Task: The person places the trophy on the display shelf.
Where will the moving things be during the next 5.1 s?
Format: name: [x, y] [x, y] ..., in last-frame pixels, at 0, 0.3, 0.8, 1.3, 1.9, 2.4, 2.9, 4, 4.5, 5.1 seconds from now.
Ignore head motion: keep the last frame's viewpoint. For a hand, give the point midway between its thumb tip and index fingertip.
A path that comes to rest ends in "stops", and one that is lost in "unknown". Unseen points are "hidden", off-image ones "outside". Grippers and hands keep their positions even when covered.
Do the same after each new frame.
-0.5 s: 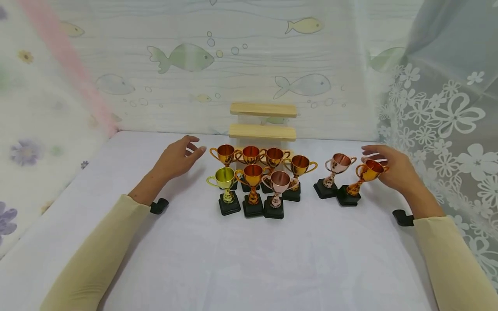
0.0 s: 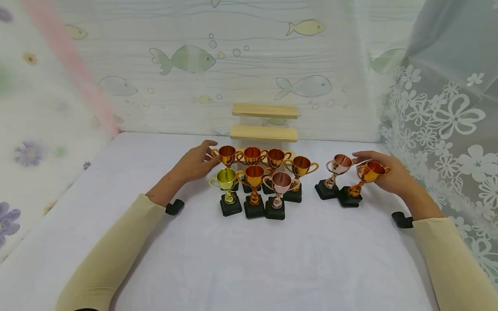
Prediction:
orange-gold trophy with black base: [361, 182] [361, 182] [361, 182] [361, 183] [361, 183] [358, 184] [360, 184] [373, 162] [376, 143] [377, 126]
left hand: [217, 152] [220, 150] [233, 156] [231, 155] [228, 154] stops
right hand: [360, 166] [352, 174] [351, 187] unknown

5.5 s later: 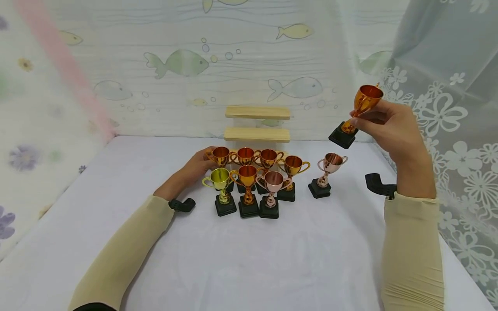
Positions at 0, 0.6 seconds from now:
orange-gold trophy with black base: [356, 115] [330, 105]
right hand: [352, 117] [326, 105]

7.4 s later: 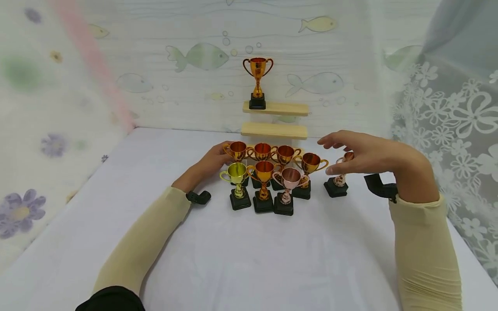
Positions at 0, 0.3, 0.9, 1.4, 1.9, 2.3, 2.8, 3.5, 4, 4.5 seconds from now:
rose-pink trophy with black base: [342, 175] [342, 175] [344, 172] [345, 173] [345, 150] [345, 137] [347, 126] [351, 118] [339, 106] [327, 97]
right hand: [320, 156] [322, 161] [337, 166] [342, 170] [343, 148] [345, 137] [346, 128] [345, 119] [334, 108] [321, 97]

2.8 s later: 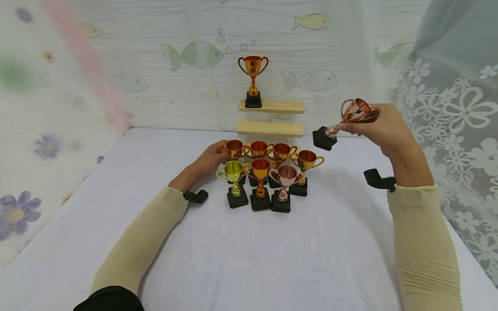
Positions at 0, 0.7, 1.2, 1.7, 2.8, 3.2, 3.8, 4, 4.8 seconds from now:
rose-pink trophy with black base: [342, 124] [346, 115] [334, 104] [322, 94] [288, 84] [283, 84] [275, 82] stops
right hand: [342, 125] [340, 116] [329, 105] [316, 95] [283, 84] [279, 84] [274, 86] [275, 87] [293, 104]

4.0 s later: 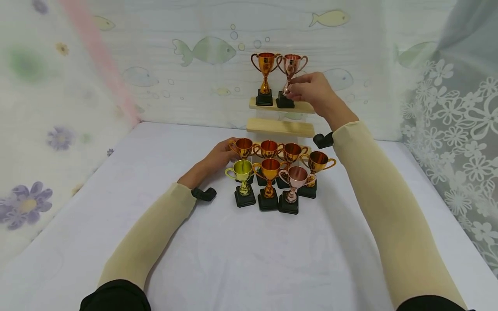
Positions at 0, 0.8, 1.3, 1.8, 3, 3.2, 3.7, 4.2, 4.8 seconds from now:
gold trophy with black base: [314, 174] [314, 174] [314, 174] [314, 174] [313, 172] [313, 172] [314, 170] [316, 164] [320, 145]
right hand: [288, 85] [307, 103] [311, 137] [313, 152] [307, 171] [308, 170] [310, 170] [312, 162] [317, 143]

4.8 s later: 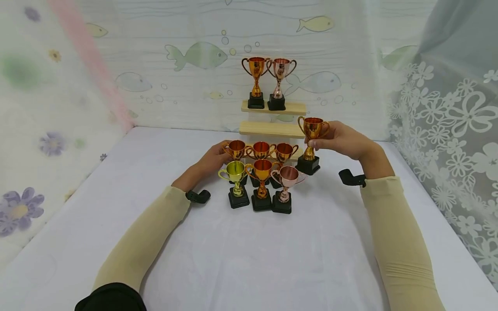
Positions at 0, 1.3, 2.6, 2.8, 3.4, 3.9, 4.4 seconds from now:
gold trophy with black base: [310, 145] [325, 110] [316, 105] [315, 102] [315, 100] [312, 95] [310, 92]
right hand: [307, 144] [319, 110] [311, 101] [310, 99] [307, 99] [304, 97] [302, 95]

